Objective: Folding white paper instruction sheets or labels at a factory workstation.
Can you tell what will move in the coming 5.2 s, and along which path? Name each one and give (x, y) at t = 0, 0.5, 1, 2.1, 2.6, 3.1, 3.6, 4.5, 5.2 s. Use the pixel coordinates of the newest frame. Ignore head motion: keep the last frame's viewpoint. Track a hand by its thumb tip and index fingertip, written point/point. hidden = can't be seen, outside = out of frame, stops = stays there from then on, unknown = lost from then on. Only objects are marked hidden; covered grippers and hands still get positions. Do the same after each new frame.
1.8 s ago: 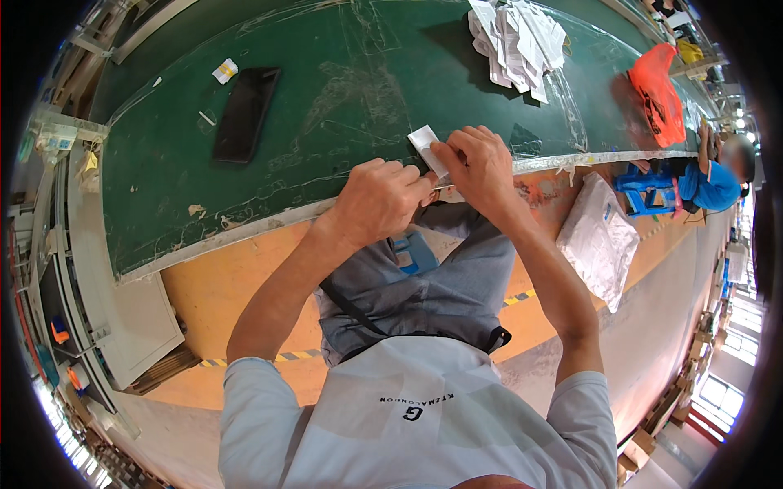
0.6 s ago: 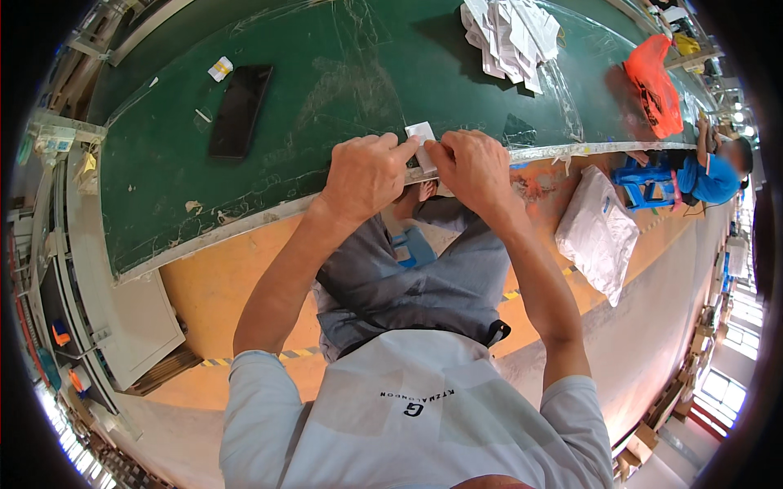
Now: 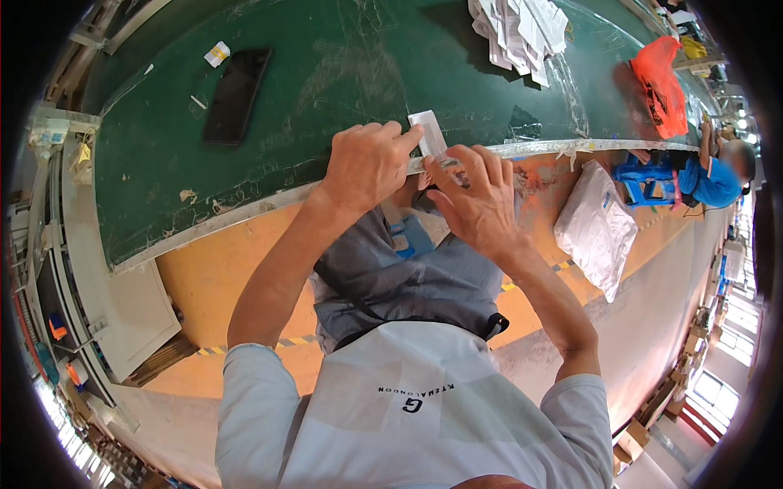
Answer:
white paper instruction sheet: (428, 134) (429, 140) (426, 144) (427, 136) (431, 138) (439, 134) (434, 127) (435, 133) (400, 138)
left hand: (398, 148)/(418, 130) (400, 151)/(419, 135) (419, 149)/(417, 140) (413, 141)/(417, 139) (416, 143)/(417, 137) (428, 147)/(426, 144) (428, 132)/(423, 115) (425, 141)/(422, 129) (399, 134)/(398, 128)
right hand: (435, 196)/(431, 164) (447, 174)/(446, 145) (446, 176)/(440, 162) (437, 146)/(457, 146) (436, 202)/(432, 187) (445, 195)/(437, 175) (450, 180)/(445, 167) (453, 157)/(448, 138) (436, 139)/(434, 132)

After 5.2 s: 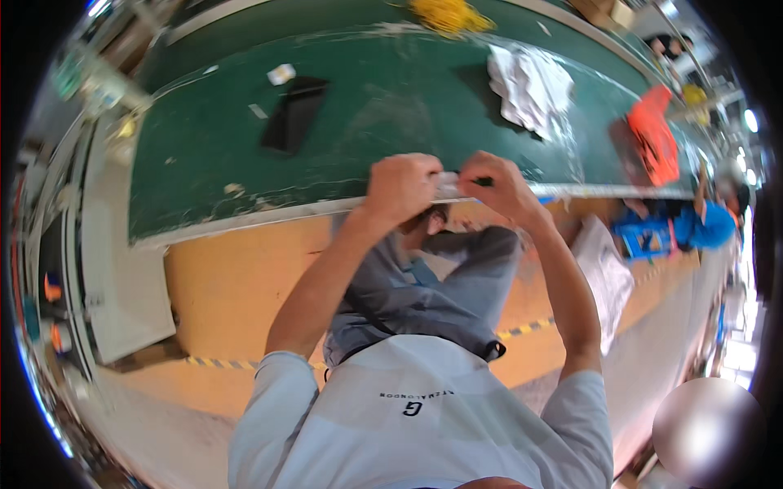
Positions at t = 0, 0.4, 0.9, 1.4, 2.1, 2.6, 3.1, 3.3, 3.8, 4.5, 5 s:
white paper instruction sheet: (447, 183) (468, 192) (468, 188) (467, 163) (460, 142) (462, 146) (468, 146) (464, 141) (462, 134) (453, 126) hidden
stack of folded white papers: hidden hidden hidden (430, 162) (430, 146) (432, 148) (434, 141) (433, 138) (429, 128) (437, 128) (427, 128)
left hand: (447, 179)/(446, 174) (455, 186)/(456, 183) (458, 193)/(459, 184) (457, 162)/(453, 162) (455, 142)/(449, 139) (459, 148)/(456, 146) (432, 103)/(460, 122) (425, 98)/(456, 114) (453, 126)/(458, 113) (458, 128)/(462, 112) (450, 121)/(457, 114)
right hand: (475, 189)/(474, 183) (478, 190)/(479, 185) (475, 187)/(476, 181) (471, 170)/(469, 164) (464, 154)/(468, 138) (470, 152)/(466, 147) (477, 146)/(472, 146) (474, 144)/(469, 143) (473, 137)/(468, 137) (458, 135)/(459, 135) (444, 140)/(448, 131)

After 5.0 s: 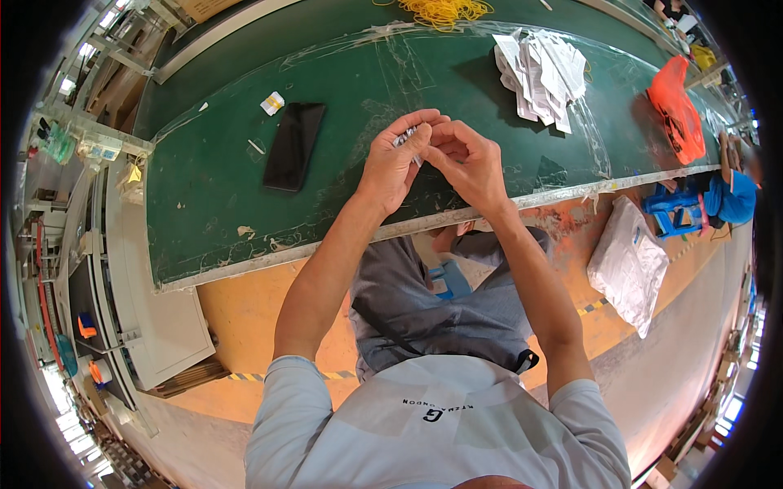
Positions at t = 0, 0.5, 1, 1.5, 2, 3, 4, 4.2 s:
stack of folded white papers: (405, 137) (422, 138) (426, 139) (421, 140) (423, 142) (435, 142) (424, 138) (426, 144)
left hand: (427, 124)/(435, 113) (442, 144)/(443, 107) (444, 147)/(445, 107) (444, 146)/(443, 109) (447, 146)/(447, 112) (453, 158)/(444, 101) (434, 138)/(428, 95) (383, 109)/(430, 94)
right hand: (426, 146)/(429, 135) (443, 149)/(443, 137) (450, 146)/(447, 137) (439, 157)/(441, 140) (440, 161)/(441, 138) (450, 155)/(450, 141) (433, 162)/(437, 140) (433, 159)/(436, 140)

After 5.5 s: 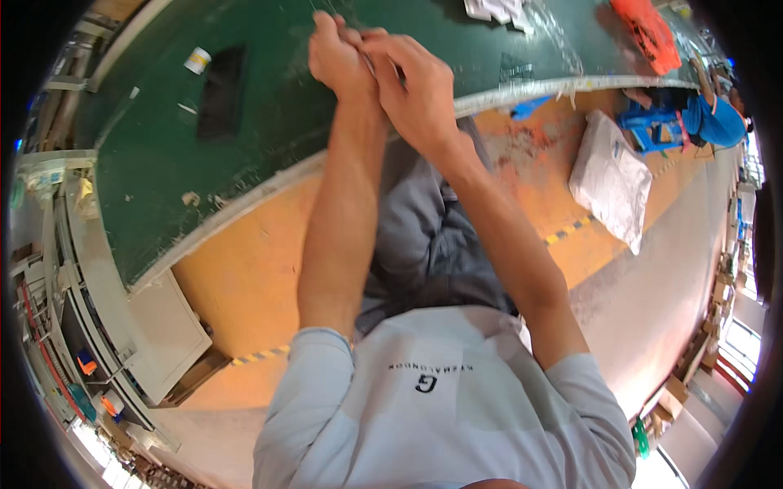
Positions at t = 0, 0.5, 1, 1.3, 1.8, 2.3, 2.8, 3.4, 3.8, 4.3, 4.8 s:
stack of folded white papers: hidden (375, 55) (366, 69) (376, 93) (419, 133) (419, 119) (380, 101) (341, 99) (327, 93) (345, 92) (381, 112)
small folded white paper: hidden (455, 193) (455, 193) (455, 193) (493, 160) hidden hidden hidden hidden hidden hidden
left hand: (317, 16)/(337, 25) (340, 25)/(364, 26) (348, 26)/(360, 18) (378, 43)/(396, 40) (396, 86)/(433, 99) (433, 98)/(445, 99) (398, 75)/(403, 59) (359, 61)/(364, 46) (360, 63)/(365, 59) (359, 53)/(364, 53) (357, 78)/(379, 71)
right hand: (376, 54)/(368, 46) (415, 51)/(411, 35) (418, 85)/(406, 77) (468, 193)/(462, 178) (495, 158)/(495, 156) (448, 108)/(449, 106) (487, 127)/(488, 119) (494, 177)/(494, 174) (513, 192)/(513, 189) (496, 193)/(498, 190) (462, 172)/(477, 117)

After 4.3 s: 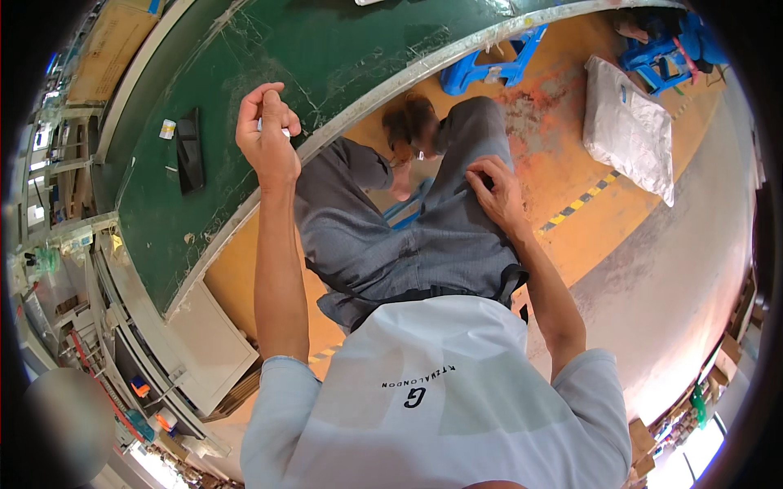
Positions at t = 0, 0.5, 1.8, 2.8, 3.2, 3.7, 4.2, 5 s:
stack of folded white papers: (272, 128) (303, 136) (404, 156) hidden hidden hidden (534, 143) (322, 90)
small folded white paper: hidden hidden hidden (418, 161) (418, 161) (436, 169) (570, 148) (349, 61)
left hand: (270, 93)/(278, 89) (271, 116)/(290, 101) (428, 137)/(421, 120) (401, 184)/(394, 184) (394, 170)/(386, 169) (433, 167)/(429, 169) (555, 143)/(554, 146) (286, 44)/(337, 29)
right hand: (471, 173)/(473, 169) (396, 167)/(378, 110) (414, 181)/(387, 126) (563, 249)/(571, 243) (569, 263)/(574, 264) (566, 248)/(571, 246) (560, 159)/(562, 153) (363, 66)/(363, 58)

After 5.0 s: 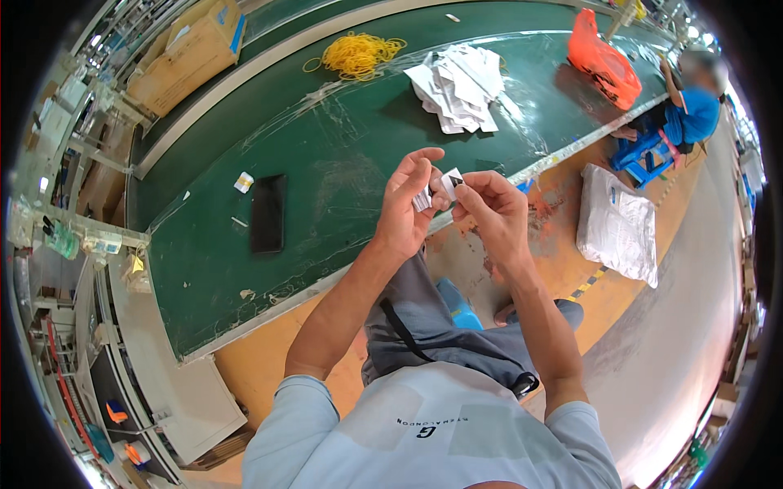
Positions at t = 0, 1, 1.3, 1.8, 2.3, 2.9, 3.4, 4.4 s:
stack of folded white papers: (423, 198) (353, 162) (355, 158) (348, 170) hidden hidden hidden hidden
white paper instruction sheet: hidden hidden hidden hidden (470, 76) (485, 49) (394, 109) (368, 135)
left hand: (407, 154)/(439, 151) (369, 146)/(367, 142) (367, 142)/(365, 138) (346, 139)/(353, 132) (353, 143)/(362, 143) (358, 140)/(368, 140) (367, 135)/(376, 137) (353, 130)/(360, 147)
right hand: (460, 189)/(457, 182) (372, 175)/(375, 167) (371, 170)/(369, 160) (446, 145)/(444, 137) (479, 90)/(483, 84) (505, 58)/(505, 53) (419, 116)/(415, 105) (396, 154)/(397, 145)

